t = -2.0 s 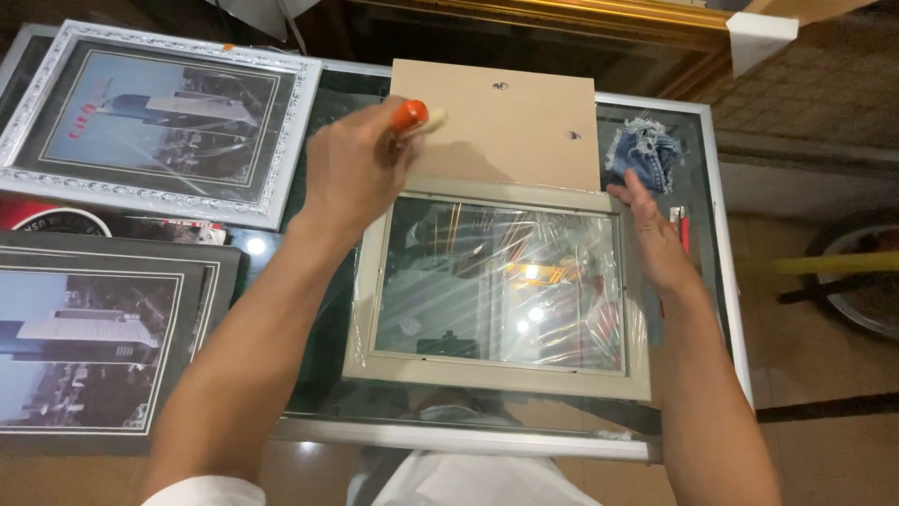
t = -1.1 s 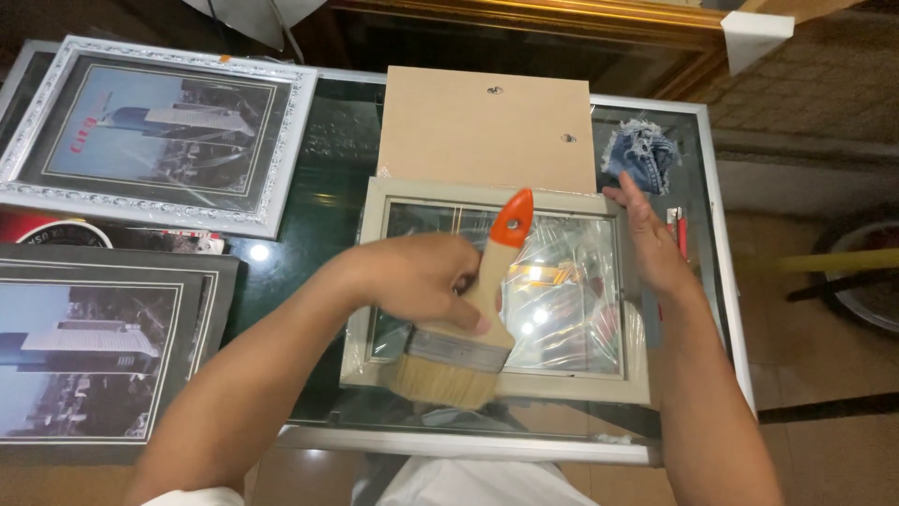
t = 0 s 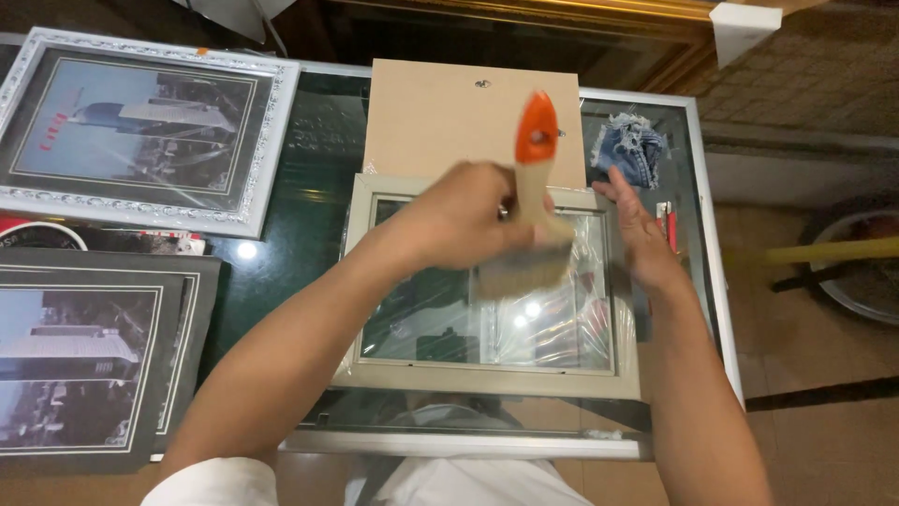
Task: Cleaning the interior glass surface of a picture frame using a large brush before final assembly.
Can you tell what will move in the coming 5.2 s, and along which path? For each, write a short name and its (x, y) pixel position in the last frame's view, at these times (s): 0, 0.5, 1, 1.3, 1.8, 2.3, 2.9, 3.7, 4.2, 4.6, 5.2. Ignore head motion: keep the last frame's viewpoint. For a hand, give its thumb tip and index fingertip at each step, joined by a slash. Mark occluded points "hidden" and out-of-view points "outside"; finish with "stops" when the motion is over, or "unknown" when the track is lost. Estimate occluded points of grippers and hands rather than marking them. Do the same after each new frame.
wide paintbrush with orange-tipped wooden handle: (531, 211) (526, 164) (565, 155) (587, 317) (597, 305) (577, 177) (411, 257) (481, 339) (435, 392) (594, 210) (635, 183)
left hand: (531, 243)/(516, 234) (540, 191)/(536, 176) (563, 184)/(545, 181) (589, 321)/(563, 306) (595, 317)/(580, 303) (584, 186)/(565, 183) (417, 280)/(405, 244) (378, 185)/(373, 182) (377, 195)/(372, 185) (384, 195)/(374, 182) (385, 194)/(375, 182)
right hand: (630, 203)/(611, 172) (629, 204)/(611, 173) (639, 203)/(616, 171) (675, 201)/(632, 164) (697, 197)/(646, 161) (672, 196)/(640, 159) (518, 290)/(530, 198) (485, 346)/(466, 326) (449, 387)/(423, 375) (578, 228)/(583, 200) (620, 202)/(629, 176)

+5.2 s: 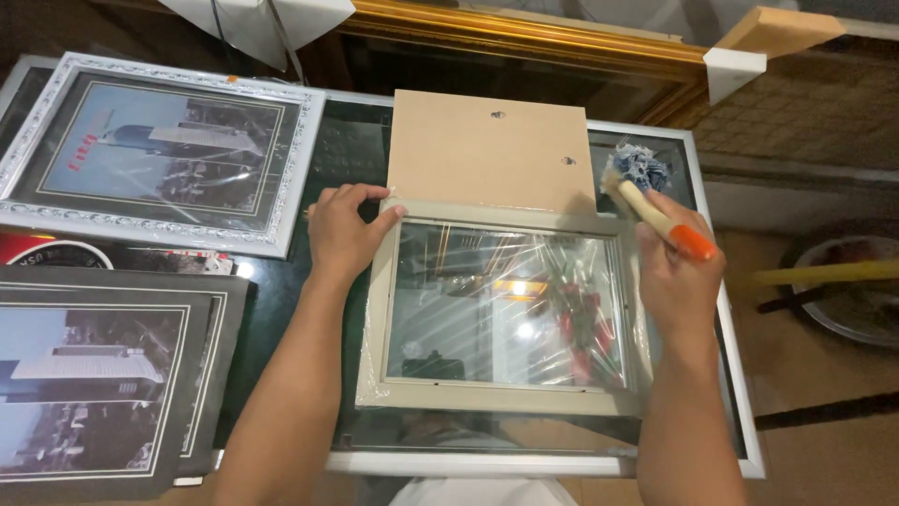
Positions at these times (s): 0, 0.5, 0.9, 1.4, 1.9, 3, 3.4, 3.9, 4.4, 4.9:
wide paintbrush with orange-tipped wooden handle: (646, 211) (589, 285) (572, 361) (450, 339) (723, 345) (450, 232) (747, 246) (626, 430) (527, 374) (452, 340)
left hand: (396, 214)/(385, 202) (393, 215)/(383, 203) (394, 214)/(382, 205) (382, 198)/(381, 202) (389, 208)/(384, 207) (368, 182)/(382, 205) (391, 208)/(382, 207) stops
right hand: (632, 228)/(640, 203) (588, 304)/(573, 278) (596, 380)/(566, 357) (446, 357)/(437, 325) (693, 352)/(690, 324) (448, 237)/(450, 211) (730, 251)/(727, 225) (624, 438)/(594, 420) (528, 378)/(502, 357) (465, 370)/(439, 336)

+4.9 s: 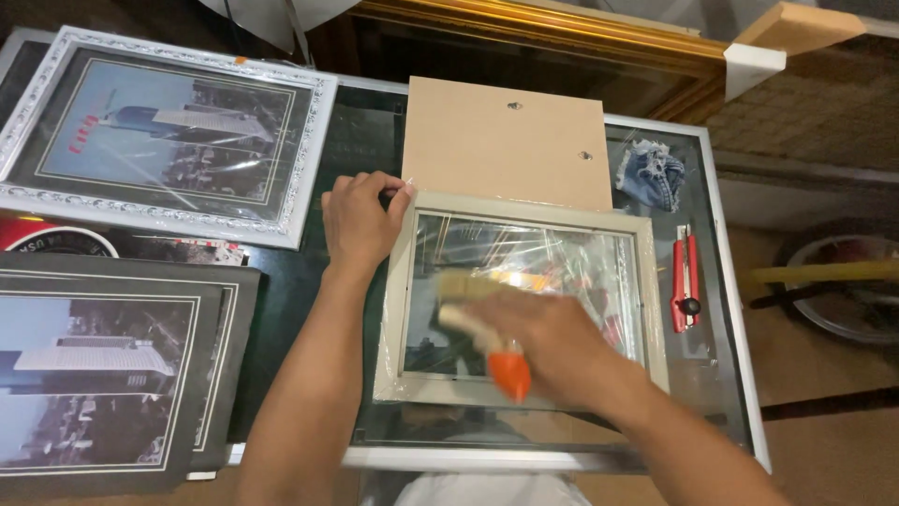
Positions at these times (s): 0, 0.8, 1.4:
wide paintbrush with orange-tipped wooden handle: (478, 326) (471, 380) (515, 370)
left hand: (406, 195)/(400, 195) (400, 186)/(395, 168) (409, 196)/(406, 191)
right hand: (489, 356)/(465, 322) (471, 411)/(469, 395) (525, 377)/(513, 362)

